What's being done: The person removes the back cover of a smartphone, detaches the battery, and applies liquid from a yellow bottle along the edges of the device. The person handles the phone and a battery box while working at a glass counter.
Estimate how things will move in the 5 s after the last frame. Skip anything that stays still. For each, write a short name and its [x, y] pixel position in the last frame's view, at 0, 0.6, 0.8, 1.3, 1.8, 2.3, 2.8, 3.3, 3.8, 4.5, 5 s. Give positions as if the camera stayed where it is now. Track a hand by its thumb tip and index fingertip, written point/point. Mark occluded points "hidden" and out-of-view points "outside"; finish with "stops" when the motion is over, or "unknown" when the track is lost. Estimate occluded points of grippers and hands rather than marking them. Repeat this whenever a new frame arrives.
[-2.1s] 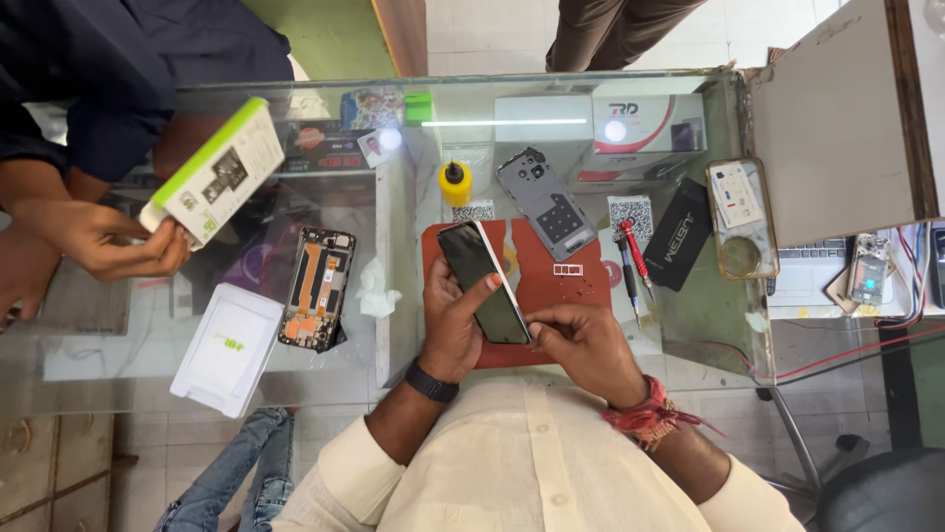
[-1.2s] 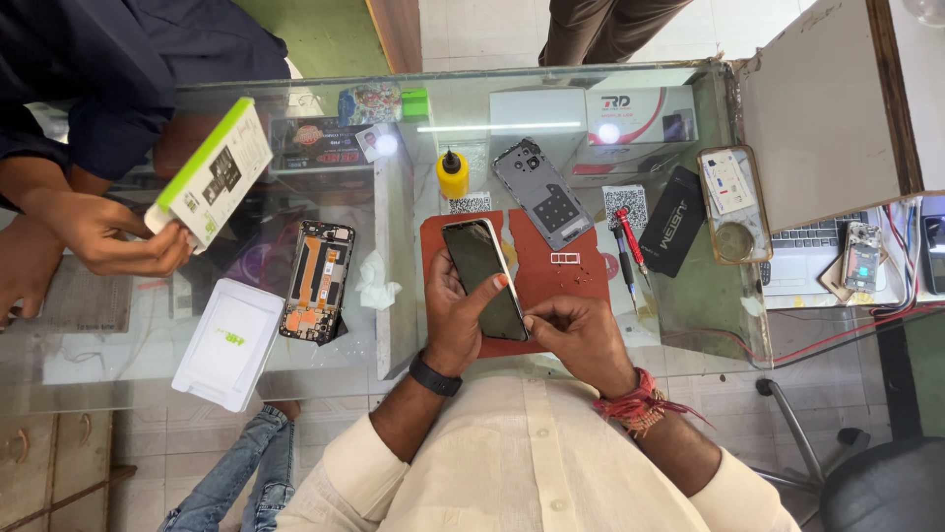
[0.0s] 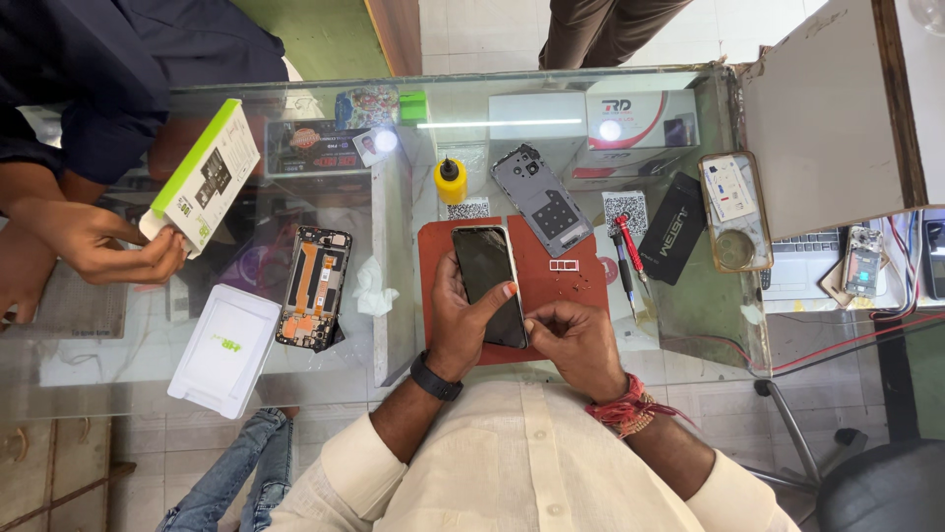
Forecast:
smartphone with open back: [490, 287] [543, 308] [555, 311] [526, 296] [519, 296] [540, 282] [551, 272] [554, 275] [556, 278] [559, 288] [566, 294]
left hand: [511, 285]/[484, 250] [557, 298]/[535, 262] [571, 301]/[548, 261] [534, 284]/[513, 251] [530, 285]/[511, 252] [553, 272]/[531, 229] [574, 280]/[539, 219] [587, 297]/[552, 226] [594, 305]/[548, 221] [596, 324]/[553, 236] [600, 339]/[556, 240]
right hand: [529, 325]/[524, 322] [578, 338]/[571, 326] [591, 332]/[585, 334] [564, 331]/[553, 319] [556, 332]/[550, 317] [574, 301]/[574, 313] [588, 292]/[584, 274] [594, 284]/[589, 263] [604, 279]/[602, 249] [618, 285]/[617, 252] [631, 288]/[627, 277]

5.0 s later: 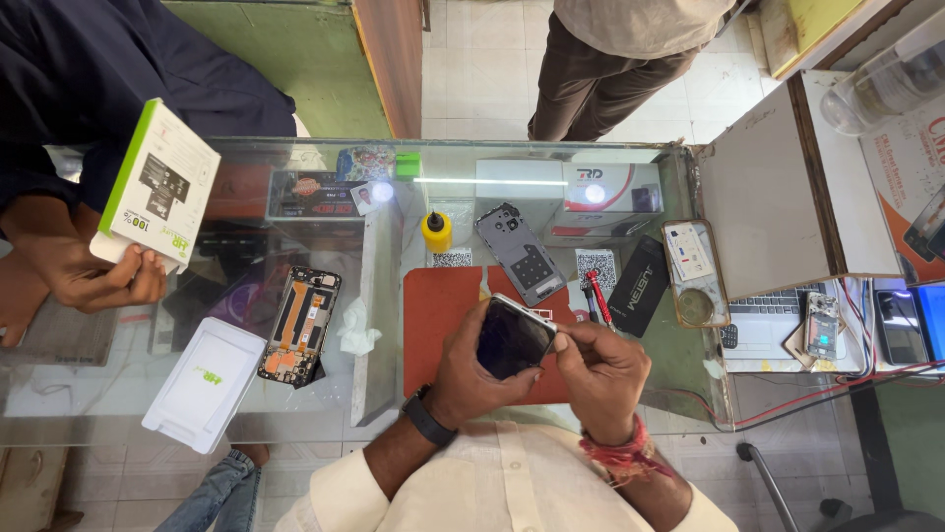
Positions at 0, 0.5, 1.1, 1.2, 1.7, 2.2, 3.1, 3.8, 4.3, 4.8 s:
smartphone with open back: [514, 338] [538, 353] [518, 357] [517, 356] [504, 352] [508, 347] [494, 365] [475, 357] [439, 327] [463, 275]
left hand: [537, 373]/[506, 299] [541, 376]/[538, 309] [515, 376]/[525, 321] [515, 376]/[525, 319] [496, 365]/[511, 310] [496, 360]/[516, 311] [477, 383]/[500, 335] [474, 354]/[482, 338] [455, 344]/[462, 332] [446, 263]/[466, 222]
right hand: [560, 336]/[559, 327] [588, 375]/[587, 366] [563, 385]/[557, 379] [562, 383]/[557, 376] [546, 383]/[540, 377] [544, 373]/[537, 365] [529, 376]/[522, 355] [523, 377]/[512, 366] [494, 370]/[490, 361] [503, 314]/[491, 302]

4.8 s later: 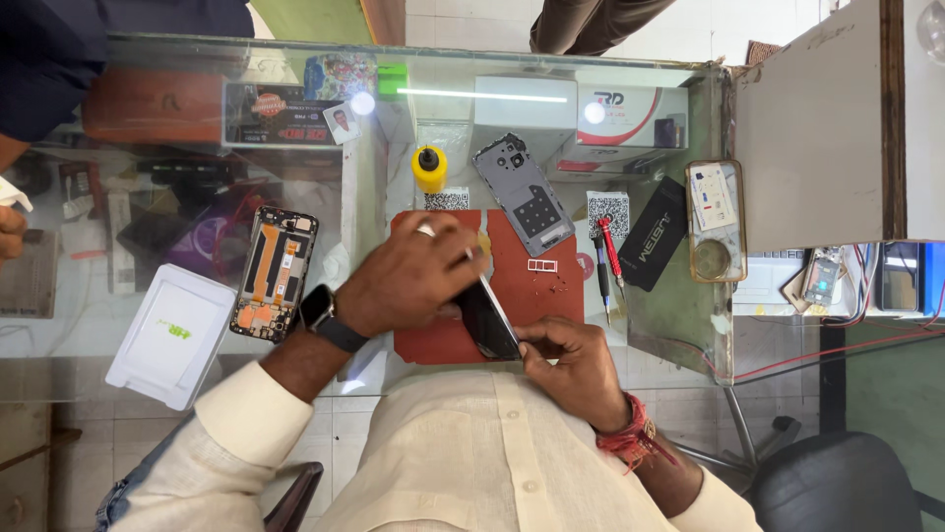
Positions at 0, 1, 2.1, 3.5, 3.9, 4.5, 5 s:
smartphone with open back: [481, 310] [483, 307] [505, 330] [520, 314] [506, 319] [488, 278] [460, 274]
left hand: [463, 300]/[491, 256] [496, 267]/[482, 257] [521, 289]/[515, 284] [527, 337]/[528, 260] [507, 324]/[539, 274] [514, 317]/[487, 228] [490, 293]/[454, 222]
right hand: [525, 349]/[512, 334] [517, 344]/[514, 329] [530, 313]/[528, 304] [569, 337]/[561, 312] [555, 343]/[546, 314] [558, 327]/[551, 286] [503, 315]/[501, 303]

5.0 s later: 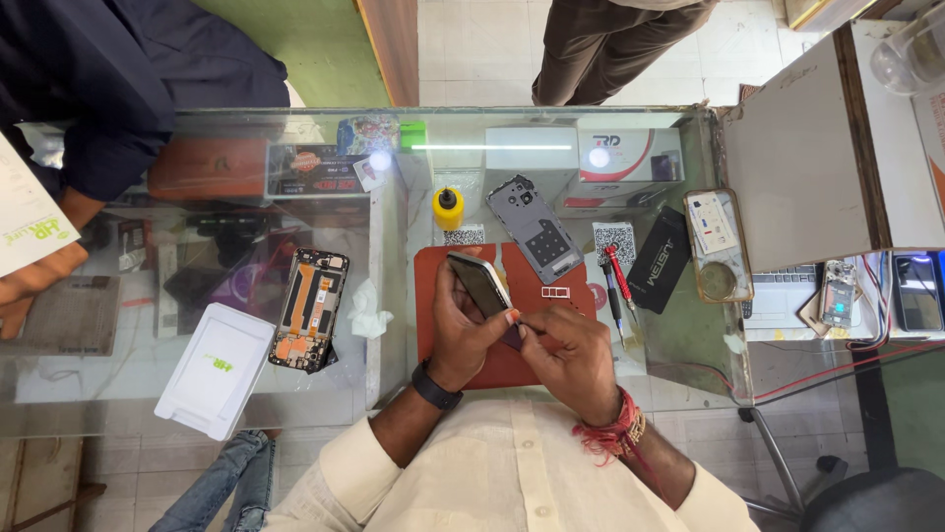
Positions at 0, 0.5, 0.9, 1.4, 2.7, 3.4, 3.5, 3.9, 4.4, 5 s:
smartphone with open back: [484, 297] [487, 299] [480, 298] [456, 323] [457, 344] [520, 308] [529, 313] [541, 315] [537, 319] [514, 316]
left hand: [512, 313]/[476, 252] [517, 318]/[480, 252] [484, 331]/[459, 237] [426, 348]/[459, 238] [418, 370]/[461, 256] [522, 357]/[513, 259] [525, 347]/[531, 261] [524, 341]/[555, 270] [530, 346]/[574, 297] [499, 322]/[532, 291]
right hand: [525, 332]/[522, 321] [524, 333]/[524, 321] [497, 353]/[502, 321] [495, 405]/[510, 352] [496, 418]/[513, 377] [569, 346]/[569, 311] [583, 319]/[570, 291] [584, 305]/[572, 288] [590, 328]/[577, 310] [573, 352]/[558, 332]

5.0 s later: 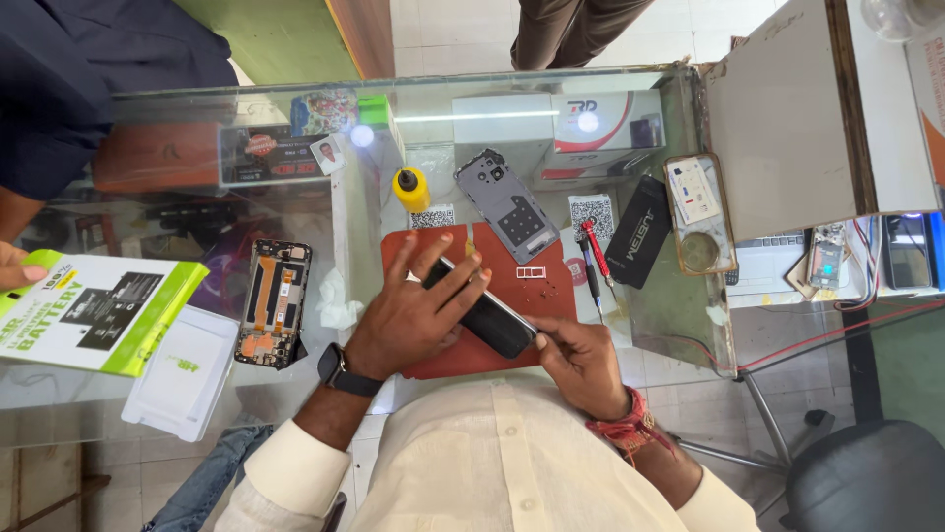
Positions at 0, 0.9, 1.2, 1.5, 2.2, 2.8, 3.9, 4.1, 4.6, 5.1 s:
smartphone with open back: [475, 306] [479, 326] [475, 330] [475, 329] [474, 326] [457, 340] [447, 347] [446, 339] [439, 333] [409, 293]
left hand: [459, 314]/[490, 280] [470, 332]/[494, 312] [466, 338]/[481, 328] [463, 331]/[494, 328] [456, 331]/[468, 295] [442, 380]/[464, 297] [430, 379]/[461, 310] [424, 370]/[459, 305] [424, 362]/[447, 295] [415, 309]/[405, 264]
right hand: [541, 339]/[525, 320] [523, 343]/[513, 336] [516, 347]/[506, 340] [515, 341]/[498, 332] [509, 318]/[490, 310] [484, 329]/[479, 310] [475, 336]/[477, 321] [476, 329]/[476, 315] [474, 329]/[470, 310] [476, 364]/[471, 331]

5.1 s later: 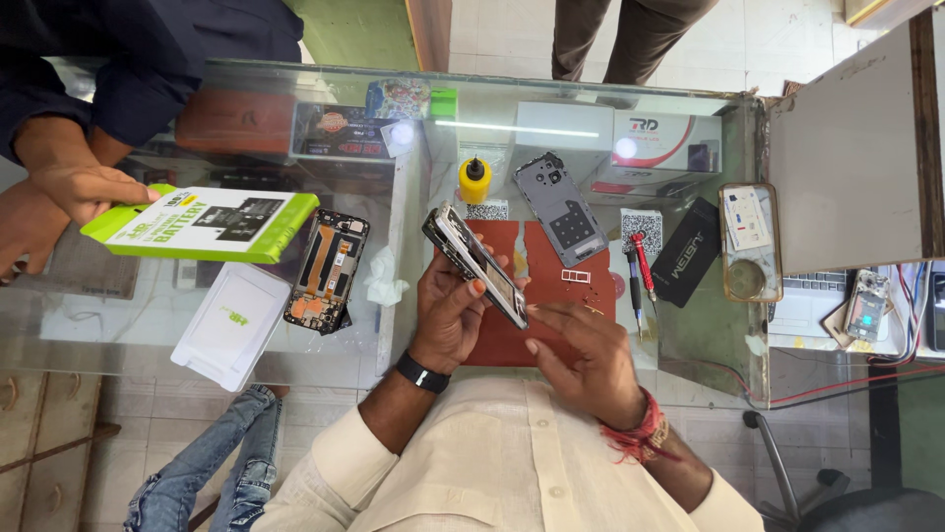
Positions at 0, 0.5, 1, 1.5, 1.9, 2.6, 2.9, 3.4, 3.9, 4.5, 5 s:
smartphone with open back: [475, 266] [487, 270] [500, 273] [503, 281] [501, 292] [491, 313] [489, 311] [492, 318] [503, 339] [507, 347] [504, 335]
left hand: [481, 281]/[475, 238] [494, 280]/[482, 249] [503, 287]/[497, 246] [536, 332]/[507, 242] [536, 348]/[532, 255] [513, 355]/[519, 280] [496, 331]/[514, 273] [483, 319]/[520, 285] [525, 386]/[546, 307] [532, 401]/[549, 331] [517, 386]/[533, 326]
right hand: [535, 344]/[536, 310] [546, 326]/[541, 303] [558, 315]/[554, 297] [565, 331]/[564, 309] [559, 342]/[565, 316] [557, 350]/[565, 338] [557, 345]/[561, 336] [571, 320]/[577, 304] [545, 337]/[558, 329] [552, 346]/[565, 337] [561, 326]/[556, 326]

